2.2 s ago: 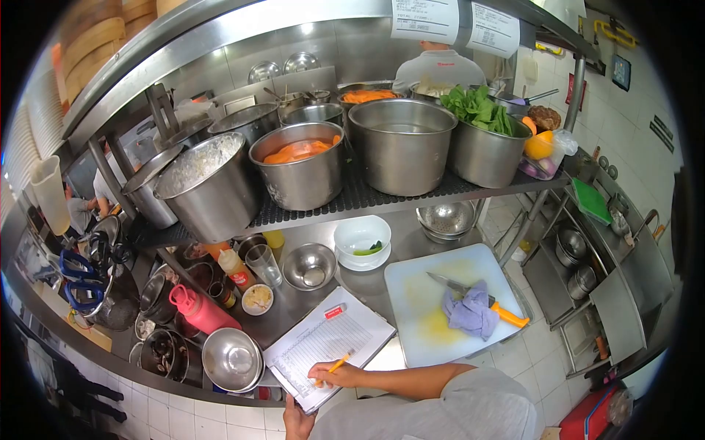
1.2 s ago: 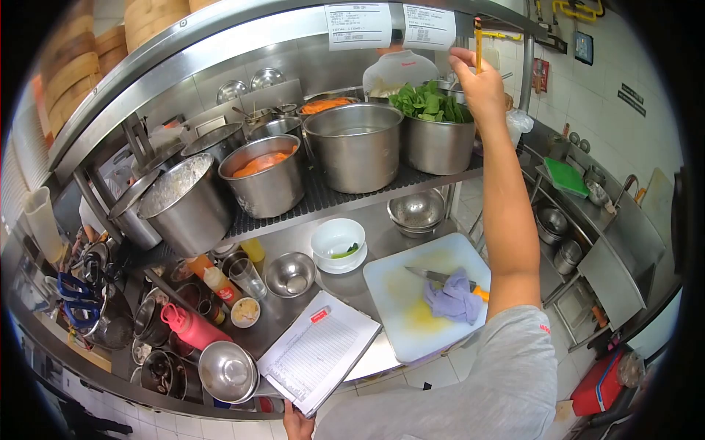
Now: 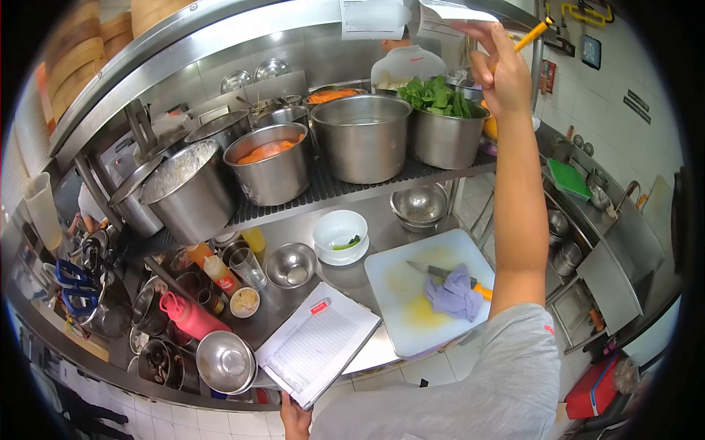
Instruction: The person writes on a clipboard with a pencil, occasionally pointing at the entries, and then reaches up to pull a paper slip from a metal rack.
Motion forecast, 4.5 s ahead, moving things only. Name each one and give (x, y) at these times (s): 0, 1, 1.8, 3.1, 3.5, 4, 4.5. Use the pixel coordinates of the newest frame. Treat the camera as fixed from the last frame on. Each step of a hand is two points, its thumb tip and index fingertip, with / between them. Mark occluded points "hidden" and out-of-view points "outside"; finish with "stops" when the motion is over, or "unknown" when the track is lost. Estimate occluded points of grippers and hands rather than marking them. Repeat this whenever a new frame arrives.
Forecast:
yellow pencil: (524, 42) (333, 361) (327, 359) (326, 360) (326, 360) hidden hidden
right hand: (497, 29)/(471, 20) (312, 368)/(307, 364) (307, 371)/(305, 368) stops

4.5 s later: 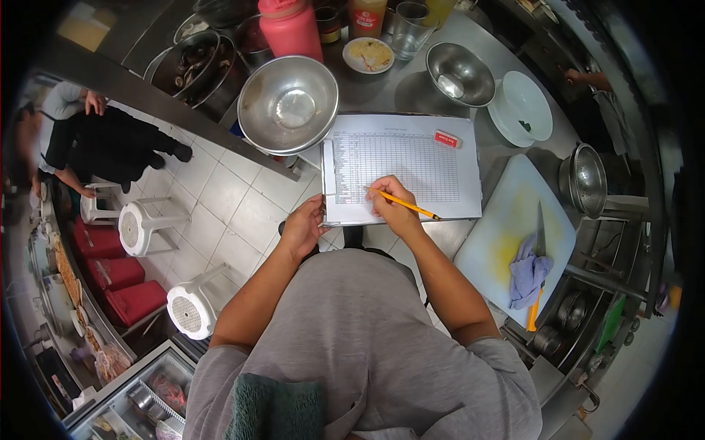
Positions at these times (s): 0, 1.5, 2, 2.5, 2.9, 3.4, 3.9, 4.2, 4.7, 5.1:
yellow pencil: hidden (403, 203) (403, 203) (403, 203) (403, 202) (403, 202) (412, 185) (400, 170) (393, 184) (406, 178)

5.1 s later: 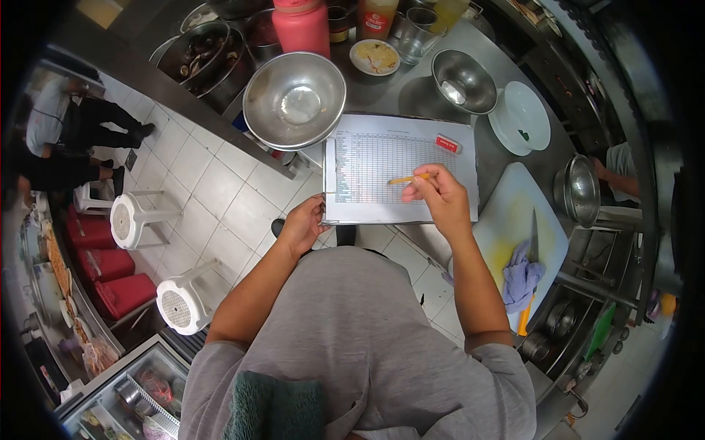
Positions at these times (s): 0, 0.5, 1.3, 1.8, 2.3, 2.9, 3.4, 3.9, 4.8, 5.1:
yellow pencil: (409, 179) (407, 171) (379, 175) (372, 177) (372, 180) (376, 182) (376, 182) (385, 173) (418, 159) (398, 180)
left hand: (319, 196)/(332, 196) (320, 197)/(332, 197) (318, 196)/(330, 192) (321, 197)/(332, 191) (323, 198)/(333, 193) (323, 197)/(333, 192) (323, 197)/(333, 192) (319, 197)/(326, 189) (320, 162)/(328, 155) (293, 190)/(304, 188)
right hand: (414, 182)/(413, 175) (388, 182)/(389, 178) (362, 186)/(370, 183) (358, 186)/(366, 182) (359, 189)/(366, 187) (357, 190)/(364, 187) (358, 190)/(364, 188) (362, 181)/(366, 182) (403, 144)/(386, 143) (381, 163)/(374, 162)

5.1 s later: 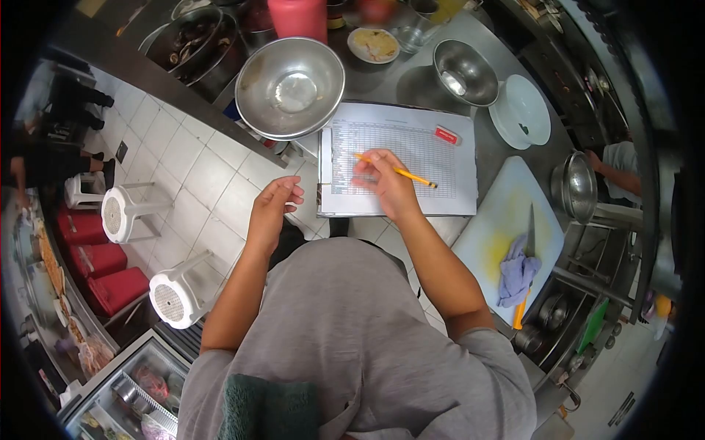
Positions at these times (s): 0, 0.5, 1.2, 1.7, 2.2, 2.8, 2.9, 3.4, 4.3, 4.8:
yellow pencil: (398, 172) (405, 188) (397, 198) (396, 200) (395, 198) (395, 198) (400, 198) (395, 199) (412, 169) (429, 169)
left hand: (288, 182)/(299, 180) (295, 188)/(303, 187) (314, 196)/(321, 195) stops
right hand: (380, 154)/(372, 153) (369, 178)/(374, 178) (363, 181)/(368, 185) (361, 182)/(367, 186) (362, 182)/(367, 187) (363, 183)/(367, 188) (365, 182)/(369, 187) (360, 183)/(368, 188) (401, 184)/(404, 156) (427, 167)/(415, 163)

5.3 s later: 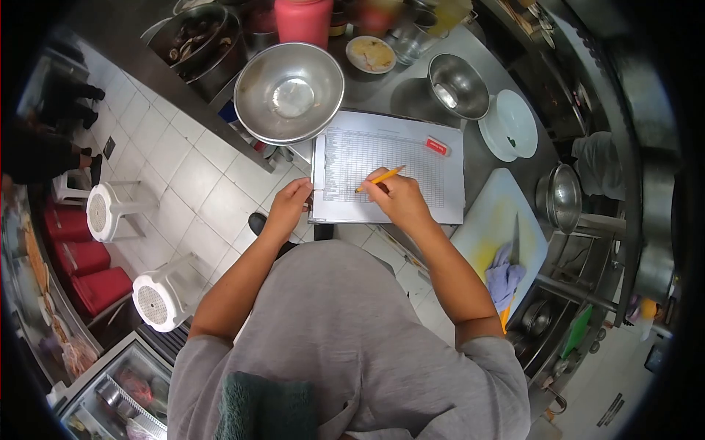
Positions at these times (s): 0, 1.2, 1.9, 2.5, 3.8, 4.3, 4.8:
yellow pencil: (380, 179) (368, 178) (364, 178) (365, 181) (342, 137) (380, 177) (395, 197)
left hand: (309, 184)/(315, 183) (311, 186)/(317, 184) (310, 185)/(317, 184) (311, 185)/(317, 184) (298, 133)/(321, 131) (276, 172)/(285, 168) (283, 192)/(289, 191)
right hand: (367, 187)/(371, 184) (349, 185)/(358, 185) (347, 185)/(357, 186) (348, 185)/(358, 186) (369, 161)/(354, 142) (374, 165)/(357, 162) (374, 176)/(374, 169)

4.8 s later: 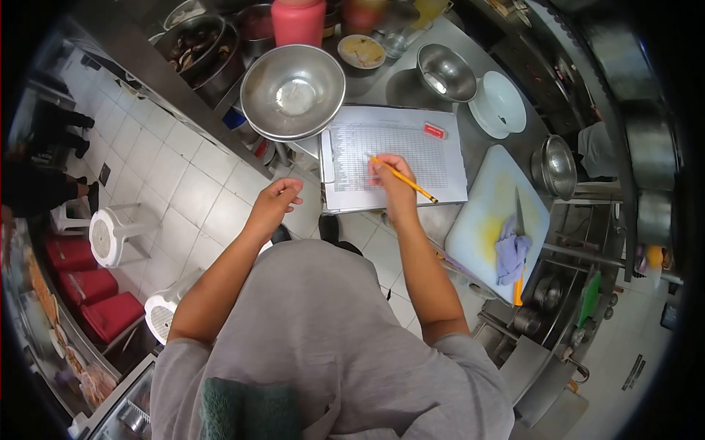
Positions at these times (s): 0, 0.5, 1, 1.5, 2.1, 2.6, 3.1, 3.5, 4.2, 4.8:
yellow pencil: (403, 179) (398, 188) (397, 192) (395, 194) (394, 194) (395, 195) (400, 193) (428, 163) (405, 163) (404, 164)
left hand: (297, 186)/(302, 186) (318, 194)/(320, 195) (320, 193)/(322, 195) (320, 193)/(323, 195) (320, 194)/(323, 196) (320, 195)/(323, 196) (320, 195)/(323, 196) (320, 193)/(322, 194) (325, 191)/(332, 190) (322, 198)/(330, 193)
right hand: (381, 163)/(380, 156) (369, 175)/(372, 175) (365, 177)/(371, 181) (361, 178)/(368, 185) (362, 179)/(367, 185) (362, 179)/(368, 185) (369, 177)/(373, 184) (415, 165)/(414, 166) (403, 182)/(406, 177) (404, 180)/(408, 176)

